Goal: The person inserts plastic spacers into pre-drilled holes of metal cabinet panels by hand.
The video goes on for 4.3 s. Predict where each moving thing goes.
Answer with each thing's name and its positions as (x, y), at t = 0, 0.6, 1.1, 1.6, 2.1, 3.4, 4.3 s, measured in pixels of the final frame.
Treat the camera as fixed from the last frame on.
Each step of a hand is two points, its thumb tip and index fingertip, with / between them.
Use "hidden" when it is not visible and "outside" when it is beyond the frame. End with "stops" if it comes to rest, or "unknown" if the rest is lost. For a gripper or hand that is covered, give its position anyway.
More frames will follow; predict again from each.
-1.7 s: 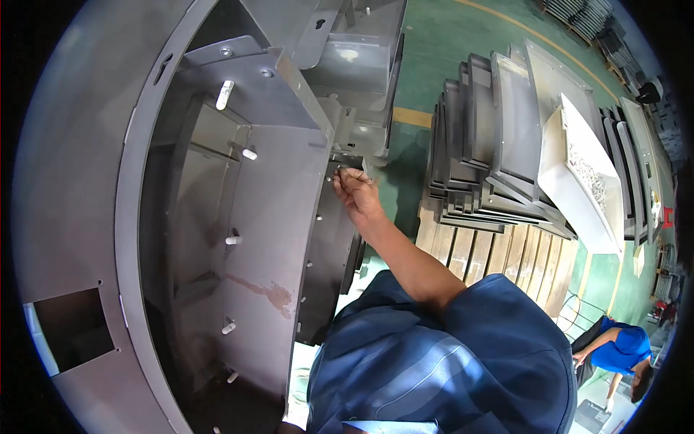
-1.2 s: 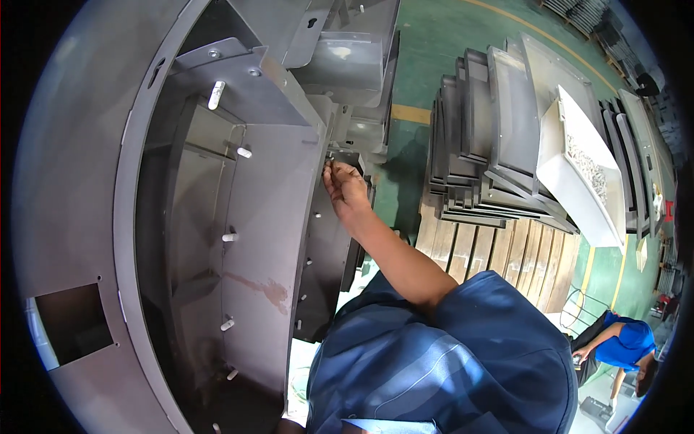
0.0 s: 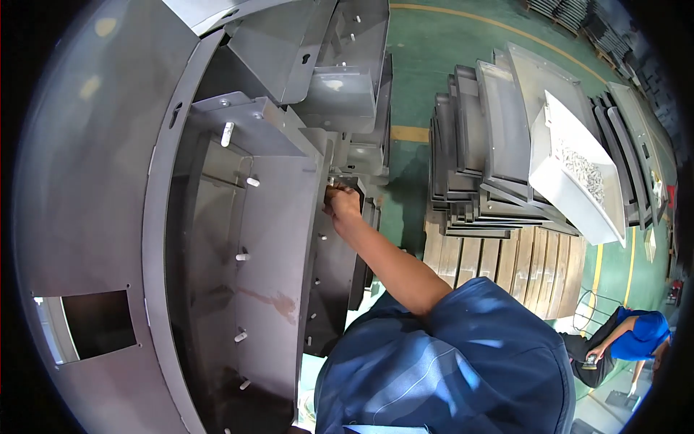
handful of white plastic spacers: hidden hidden hidden hidden (577, 160) (383, 365) (379, 361)
left hand: outside outside outside (271, 428)/(280, 432) (283, 429)/(282, 432) (364, 340)/(386, 339) (369, 337)/(384, 335)
right hand: (326, 191)/(326, 185) (351, 242)/(351, 241) (571, 148)/(572, 145) (559, 172)/(559, 169) (574, 147)/(574, 154) (383, 339)/(378, 332) (393, 359)/(375, 358)

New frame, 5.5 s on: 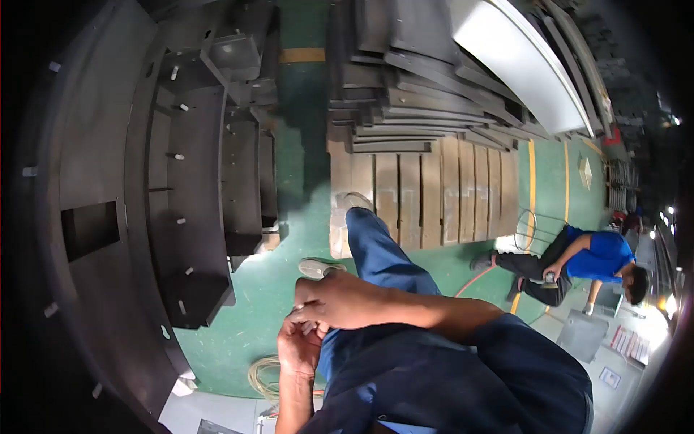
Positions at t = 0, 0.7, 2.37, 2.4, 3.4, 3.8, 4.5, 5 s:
handful of white plastic spacers: (305, 323) (308, 265) (316, 247) (318, 246) (320, 245) (319, 243) stops
left hand: (295, 312)/(306, 308) (299, 255)/(309, 254) (299, 247)/(303, 240) (302, 246)/(305, 240) (307, 243)/(311, 239) (309, 240)/(309, 235) stops
right hand: (303, 313)/(309, 305) (279, 211)/(278, 215) (232, 244)/(237, 243) (233, 242)/(238, 241) (248, 213)/(243, 211) (238, 224)/(235, 225) stops

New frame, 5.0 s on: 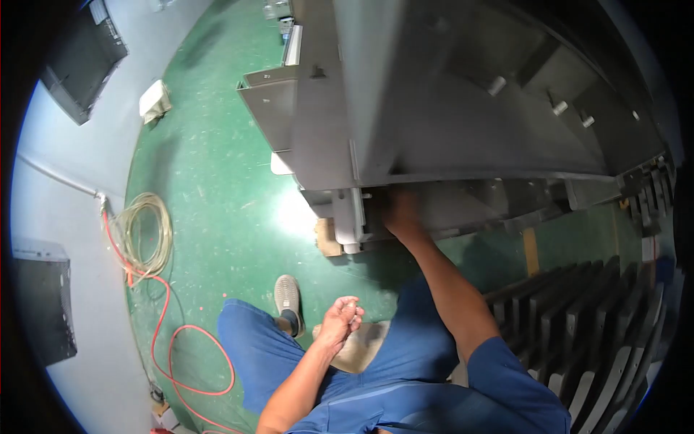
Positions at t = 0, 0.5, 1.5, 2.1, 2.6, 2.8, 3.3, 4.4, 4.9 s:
handful of white plastic spacers: (349, 314) (357, 308) (361, 302) (375, 281) (372, 298) (371, 304) (368, 319) (371, 309) (381, 313)
white plastic spacer: hidden hidden (366, 295) (384, 275) (385, 261) (412, 228) (414, 197) (422, 192) (418, 191)
white plastic spacer: hidden hidden hidden hidden hidden hidden hidden (374, 303) (403, 255)
left hand: (354, 302)/(356, 300) (364, 303)/(368, 298) (366, 296)/(373, 290) (378, 271)/(381, 270) (380, 263)/(382, 262) (374, 285)/(376, 282) (373, 308)/(374, 311) (369, 300)/(373, 305) (391, 248)/(403, 266)
right hand: (377, 197)/(377, 191) (378, 200)/(374, 191) (373, 198)/(373, 186) (388, 284)/(391, 283) (386, 266)/(387, 267) (408, 235)/(408, 233) (414, 197)/(416, 192) (415, 195)/(417, 188) (407, 264)/(407, 254)

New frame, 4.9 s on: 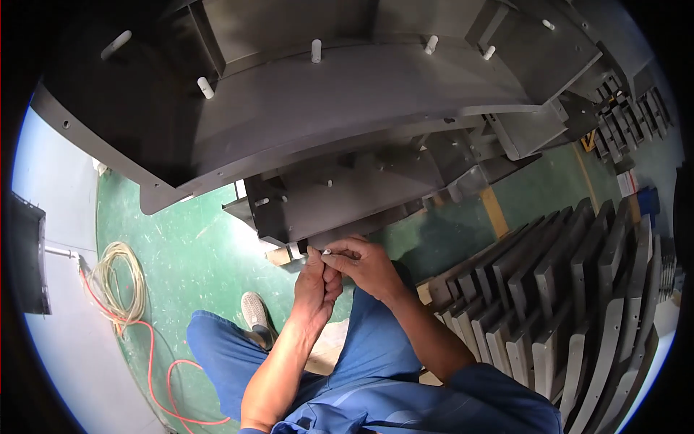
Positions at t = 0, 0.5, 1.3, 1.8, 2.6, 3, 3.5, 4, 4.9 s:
white plastic spacer: (326, 252) (394, 173) (385, 164) stops
white plastic spacer: hidden hidden hidden (340, 303) (323, 268) (421, 165) (419, 159) stops
left hand: (309, 247)/(326, 263) (340, 304)/(349, 299) (329, 301)/(338, 300) (335, 300)/(339, 304) (323, 267)/(338, 277) (343, 310)/(348, 297) (320, 311)/(321, 319) (315, 305)/(313, 311) (365, 268)/(372, 266)
right hand: (328, 260)/(328, 249) (389, 176)/(391, 172) (384, 163)/(386, 162) (378, 166)/(385, 165) (335, 271)/(333, 264) (416, 172)/(422, 164) (424, 158)/(422, 157) (422, 149)/(424, 154) (433, 254)/(433, 253)

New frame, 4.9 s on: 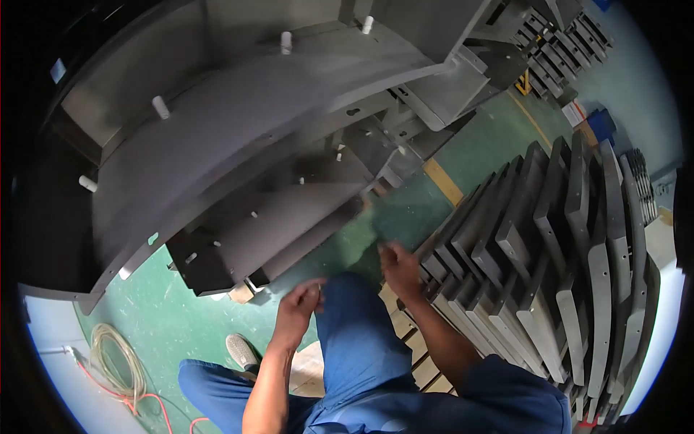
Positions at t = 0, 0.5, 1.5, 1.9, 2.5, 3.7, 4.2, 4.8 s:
handful of white plastic spacers: hidden hidden hidden hidden hidden hidden (620, 362) (630, 347)
left hand: (316, 288)/(323, 283) (347, 151)/(350, 154) (359, 127)/(358, 133) (360, 126)/(354, 137) (352, 130)/(351, 132) (245, 369)/(241, 367) (279, 379)/(280, 374) (263, 356)/(265, 356)
right hand: (384, 250)/(384, 249) (428, 289)/(428, 284) (495, 270)/(499, 262) (494, 274)/(496, 269) (496, 265)/(502, 264) unknown

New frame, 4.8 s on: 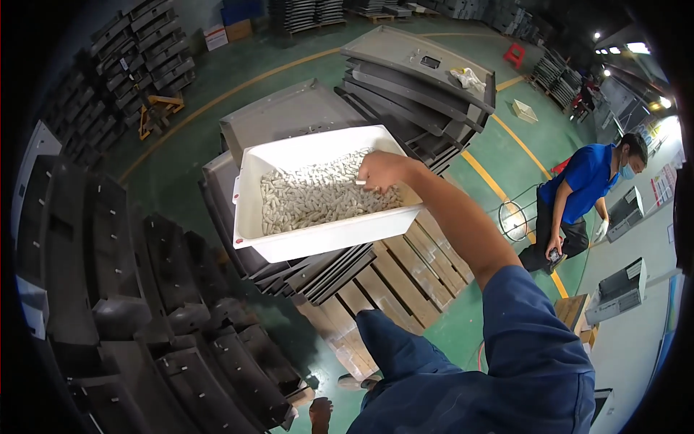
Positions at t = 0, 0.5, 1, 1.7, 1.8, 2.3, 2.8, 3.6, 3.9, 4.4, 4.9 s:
handful of white plastic spacers: (361, 181) (321, 268) (301, 319) (310, 295) (312, 296) (326, 311) (338, 342) (341, 413) (343, 425) (330, 427) (317, 420)
white plastic spacer: hidden hidden hidden hidden hidden hidden (371, 181) (322, 404) (336, 413) (317, 422) (314, 412)
left hand: (324, 399)/(326, 397) (290, 312)/(318, 297) (277, 300)/(296, 290) (278, 284)/(306, 268) (279, 284)/(308, 268) (292, 299)/(322, 285) (310, 331)/(337, 322) (335, 407)/(341, 406) (331, 418)/(342, 420) (318, 422)/(328, 418) (315, 415)/(321, 413)
right hand: (370, 190)/(370, 189) (327, 273)/(325, 269) (304, 310)/(297, 303) (375, 200)/(374, 192) (372, 204)/(371, 195) (367, 186)/(373, 185) (369, 173)/(369, 175) (326, 402)/(326, 405) (333, 412)/(336, 414) (317, 423)/(318, 421) (313, 411)/(318, 408)

